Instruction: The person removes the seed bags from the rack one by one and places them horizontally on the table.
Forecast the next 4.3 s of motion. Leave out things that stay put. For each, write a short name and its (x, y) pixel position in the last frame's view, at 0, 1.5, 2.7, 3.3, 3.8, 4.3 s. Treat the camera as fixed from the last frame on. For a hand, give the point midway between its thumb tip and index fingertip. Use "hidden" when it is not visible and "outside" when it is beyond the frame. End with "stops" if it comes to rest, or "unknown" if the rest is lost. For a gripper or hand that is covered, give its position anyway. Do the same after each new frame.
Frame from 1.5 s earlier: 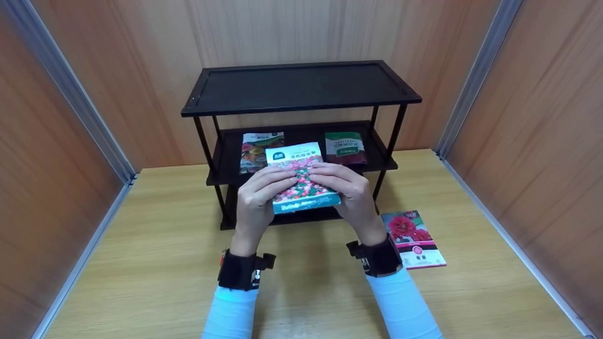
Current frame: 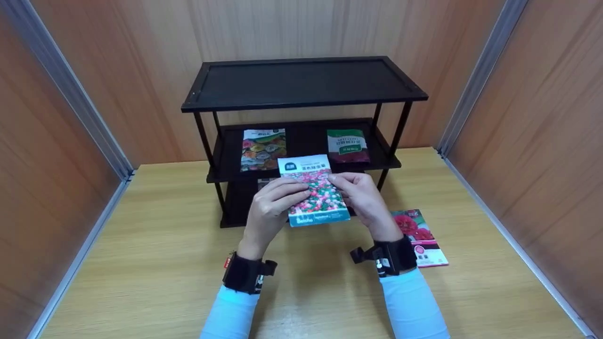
teal and white seed packet with pink flowers: (313, 190) (326, 194) (366, 234) (372, 242) stops
left hand: (302, 194) (300, 193) (343, 231) (349, 239) stops
right hand: (324, 177) (342, 181) (377, 221) (382, 227) (387, 226) (396, 224)

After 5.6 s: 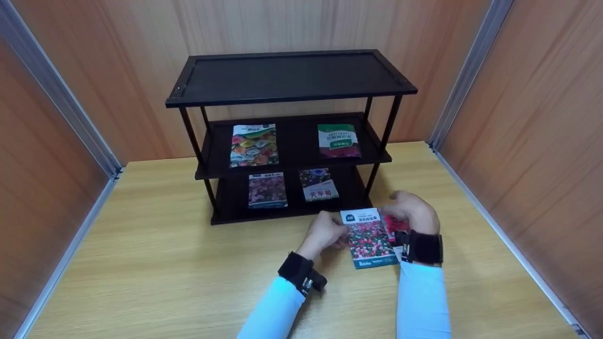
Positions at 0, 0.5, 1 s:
left hand: (343, 229) (323, 194) unknown
right hand: (382, 203) (355, 184) unknown

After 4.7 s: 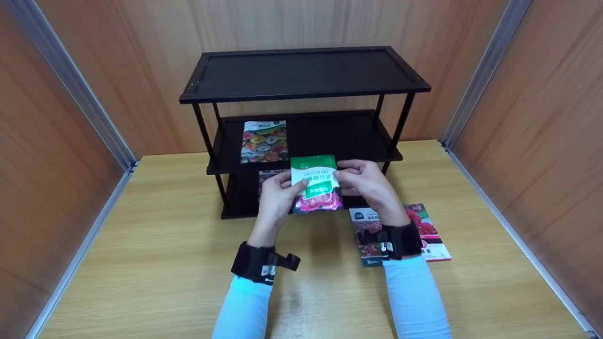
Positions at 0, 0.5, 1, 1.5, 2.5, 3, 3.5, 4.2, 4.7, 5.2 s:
green and white impatiens seed packet: (316, 184) (315, 191) (312, 196) (313, 195) (316, 186) (312, 197) (316, 183) (311, 192) (315, 195) (316, 181)
left hand: (300, 177) (300, 186) (302, 191) (307, 192) (299, 197) (296, 204) (293, 186) (292, 192) (297, 192) (295, 184)
right hand: (331, 169) (326, 177) (323, 180) (321, 177) (327, 180) (325, 185) (328, 175) (330, 179) (322, 188) (326, 177)

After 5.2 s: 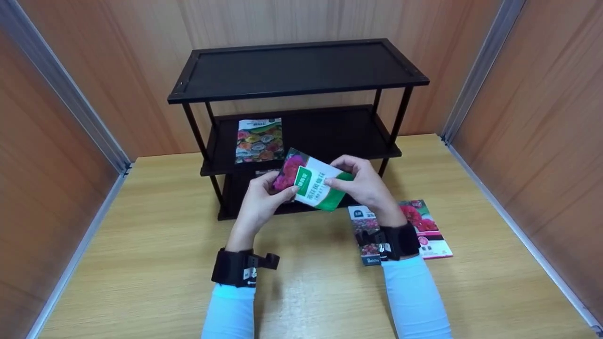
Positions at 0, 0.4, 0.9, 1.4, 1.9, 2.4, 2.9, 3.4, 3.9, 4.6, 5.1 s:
green and white impatiens seed packet: (313, 180) (310, 188) (313, 191) (313, 179) (308, 187) (311, 192) (316, 205) (326, 225) (332, 232) stops
left hand: (291, 184) (293, 189) (296, 190) (294, 180) (292, 184) (289, 182) (292, 192) (302, 212) (308, 220) (311, 224) (310, 224)
right hand: (322, 176) (319, 180) (315, 184) (318, 174) (318, 174) (323, 179) (327, 188) (339, 211) (343, 219) stops

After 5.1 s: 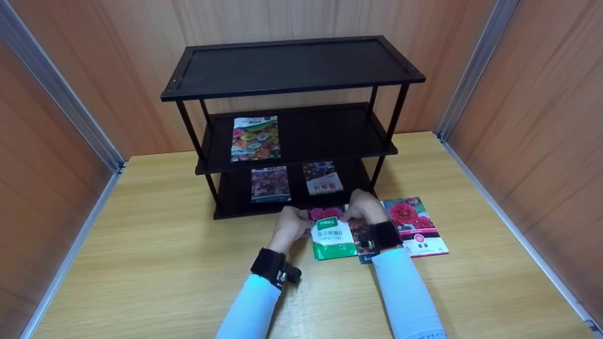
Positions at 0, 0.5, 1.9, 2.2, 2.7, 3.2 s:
left hand: (307, 223) (307, 222) (306, 219) (305, 205) (279, 175) unknown
right hand: (342, 219) (343, 218) (339, 213) (328, 201) (315, 170) unknown

